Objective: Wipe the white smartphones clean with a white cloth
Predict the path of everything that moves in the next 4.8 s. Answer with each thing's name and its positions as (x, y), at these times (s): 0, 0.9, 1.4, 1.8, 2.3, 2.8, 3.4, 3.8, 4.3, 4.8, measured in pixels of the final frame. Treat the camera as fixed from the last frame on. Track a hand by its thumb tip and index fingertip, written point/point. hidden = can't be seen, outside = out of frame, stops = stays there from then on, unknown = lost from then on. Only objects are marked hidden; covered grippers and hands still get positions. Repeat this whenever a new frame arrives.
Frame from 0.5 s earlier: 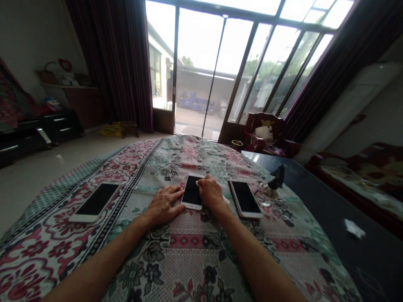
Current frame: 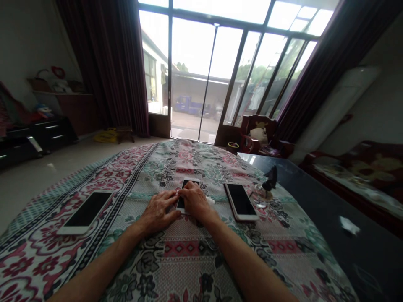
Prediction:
small white cloth: (207, 199) (206, 188) (221, 190) (204, 188) (209, 191) (214, 194) (191, 203) (191, 205) (192, 196) (178, 212)
right hand: (182, 194)/(177, 194) (185, 184)/(180, 185) (203, 182)/(198, 180) (185, 185)/(179, 185) (201, 181)/(194, 180) (200, 188)/(191, 184) (195, 214)/(184, 211) (200, 208)/(190, 207) (197, 199)/(188, 193) (186, 208)/(179, 212)

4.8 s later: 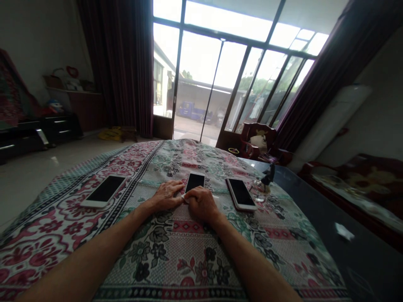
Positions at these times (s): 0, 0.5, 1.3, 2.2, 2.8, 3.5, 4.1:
small white cloth: (185, 198) (202, 182) (202, 182) (198, 183) (191, 173) (191, 176) (193, 173)
right hand: (192, 195)/(185, 198) (207, 185)/(200, 180) (205, 189)/(199, 184) (200, 188)/(194, 187) (194, 178)/(189, 179) (195, 178)/(190, 176) (198, 176)/(191, 173)

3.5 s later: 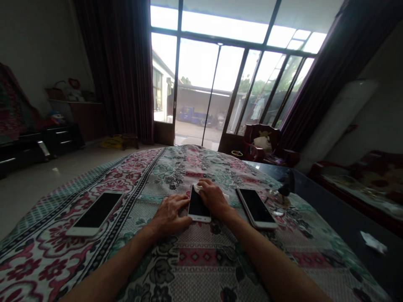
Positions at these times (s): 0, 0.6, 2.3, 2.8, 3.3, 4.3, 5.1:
small white cloth: (197, 188) (199, 184) (200, 186) (192, 197) (197, 189) (197, 203) (205, 207)
right hand: (201, 191)/(196, 188) (204, 187)/(196, 184) (205, 188)/(197, 187) (197, 197)/(192, 200) (201, 192)/(194, 194) (205, 201)/(196, 202) (213, 205)/(204, 207)

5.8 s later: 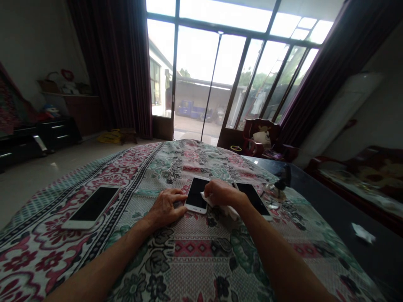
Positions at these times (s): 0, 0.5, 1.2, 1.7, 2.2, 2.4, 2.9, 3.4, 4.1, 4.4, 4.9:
small white cloth: (211, 201) (211, 217) (206, 205) (199, 194) (199, 188) (191, 200) (191, 186) (202, 179) (205, 181) (211, 183) (213, 192)
left hand: (184, 207)/(189, 198) (182, 206)/(189, 198) (181, 205)/(187, 199) (180, 204)/(188, 194) (177, 202)/(186, 194) (184, 205)/(187, 201) (187, 206)/(187, 202) (181, 198)/(184, 196) (184, 205)/(179, 190) stops
right hand: (214, 200)/(205, 200) (203, 206)/(195, 208) (209, 203)/(200, 205) (204, 195)/(196, 197) (202, 190)/(198, 193) (196, 196)/(190, 199) (194, 185)/(190, 186) (206, 179)/(200, 178) (207, 180)/(205, 183) (214, 185)/(210, 189) (214, 196)/(208, 197)

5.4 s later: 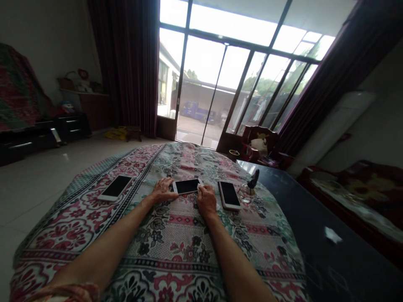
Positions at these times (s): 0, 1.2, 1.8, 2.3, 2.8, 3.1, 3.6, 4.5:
small white cloth: (200, 188) (196, 198) (194, 182) (193, 186) (197, 195) (200, 190) (200, 182) (201, 195)
left hand: (177, 195)/(176, 183) (168, 190)/(175, 183) (168, 189)/(175, 183) (168, 189)/(176, 184) (167, 189)/(175, 184) (167, 189)/(176, 184) (177, 196)/(175, 183) (174, 198)/(175, 184)
right hand: (201, 192)/(198, 188) (181, 197)/(175, 195) (197, 186)/(192, 180) (187, 185)/(183, 184) (178, 193)/(173, 195) (184, 188)/(179, 191) (200, 184)/(197, 180) (183, 194)/(180, 196)

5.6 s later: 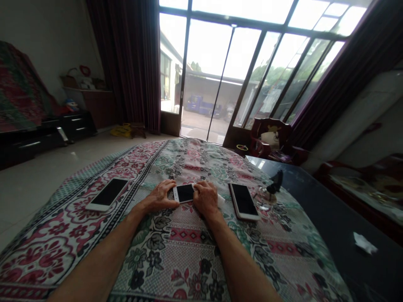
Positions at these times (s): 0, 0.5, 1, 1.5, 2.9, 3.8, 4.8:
small white cloth: (218, 198) (220, 199) (207, 197) (221, 199) (223, 203) (211, 206) (197, 192)
right hand: (198, 190)/(193, 187) (201, 187)/(198, 185) (184, 192)/(181, 188) (201, 188)/(199, 186) (210, 191)/(206, 191) (191, 201)/(188, 197) (198, 195)/(194, 191)

